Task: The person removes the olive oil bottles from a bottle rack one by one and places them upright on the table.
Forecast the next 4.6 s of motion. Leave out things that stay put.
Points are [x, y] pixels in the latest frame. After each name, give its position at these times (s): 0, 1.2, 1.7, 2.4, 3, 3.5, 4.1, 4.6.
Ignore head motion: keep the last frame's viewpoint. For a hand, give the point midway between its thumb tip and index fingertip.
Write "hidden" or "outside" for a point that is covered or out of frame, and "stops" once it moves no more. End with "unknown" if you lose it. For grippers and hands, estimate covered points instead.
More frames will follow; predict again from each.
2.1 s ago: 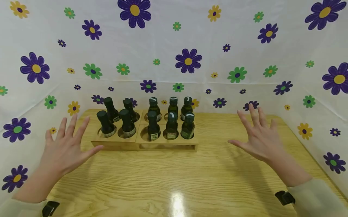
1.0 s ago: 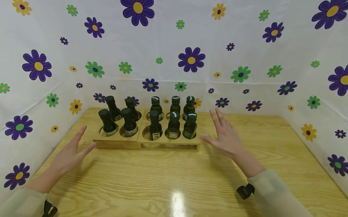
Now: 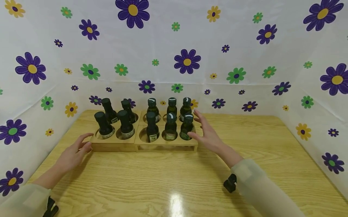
small green olive oil bottle: [186, 128] [187, 128] [187, 127] [199, 116] [216, 119] [219, 119] [218, 117] [219, 116]
right hand: [191, 120] [188, 124] [189, 123] [202, 111] [218, 112] [221, 113] [221, 110] [224, 112]

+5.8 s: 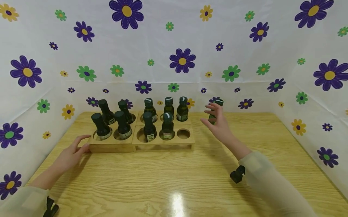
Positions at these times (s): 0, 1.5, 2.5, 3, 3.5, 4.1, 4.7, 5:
small green olive oil bottle: [182, 109] [182, 109] [182, 110] [185, 106] [193, 102] [210, 106] [227, 117] [230, 117]
right hand: [206, 111] [184, 108] [183, 109] [185, 104] [194, 99] [210, 104] [226, 114] [231, 114]

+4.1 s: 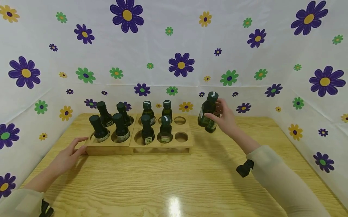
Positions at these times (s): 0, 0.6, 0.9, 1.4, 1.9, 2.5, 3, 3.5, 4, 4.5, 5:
small green olive oil bottle: [208, 110] [224, 120] [228, 121] [230, 119] [227, 119] [225, 119] stops
right hand: [208, 107] [224, 118] [229, 118] [232, 115] [229, 115] [226, 114] [227, 114] [232, 113] [199, 125] [172, 126] [167, 128]

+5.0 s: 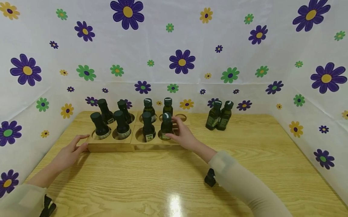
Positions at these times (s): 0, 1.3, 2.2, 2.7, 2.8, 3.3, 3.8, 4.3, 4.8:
small green olive oil bottle: [166, 126] [188, 115] [236, 118] [246, 117] [246, 117] [240, 118] [235, 118] stops
right hand: [168, 125] [190, 112] [238, 115] [248, 114] [247, 113] [242, 113] [237, 114] stops

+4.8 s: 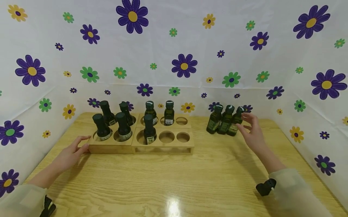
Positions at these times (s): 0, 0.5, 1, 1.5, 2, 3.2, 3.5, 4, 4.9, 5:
small green olive oil bottle: [169, 113] [169, 113] [169, 113] [169, 113] [169, 113] [189, 104] [208, 109] [230, 119] [255, 123] [256, 123]
right hand: [240, 118] [194, 115] [175, 113] [172, 112] [172, 112] [193, 101] [212, 106] [234, 114] [257, 120] [259, 120]

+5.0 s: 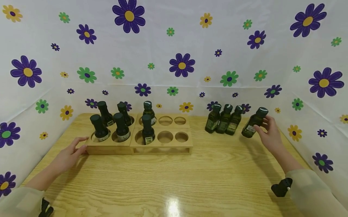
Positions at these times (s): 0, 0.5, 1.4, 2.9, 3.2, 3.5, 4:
small green olive oil bottle: [254, 122] [248, 122] [244, 122] stops
right hand: [257, 119] [251, 118] [247, 117] [211, 120] [191, 121] [173, 123] [153, 126]

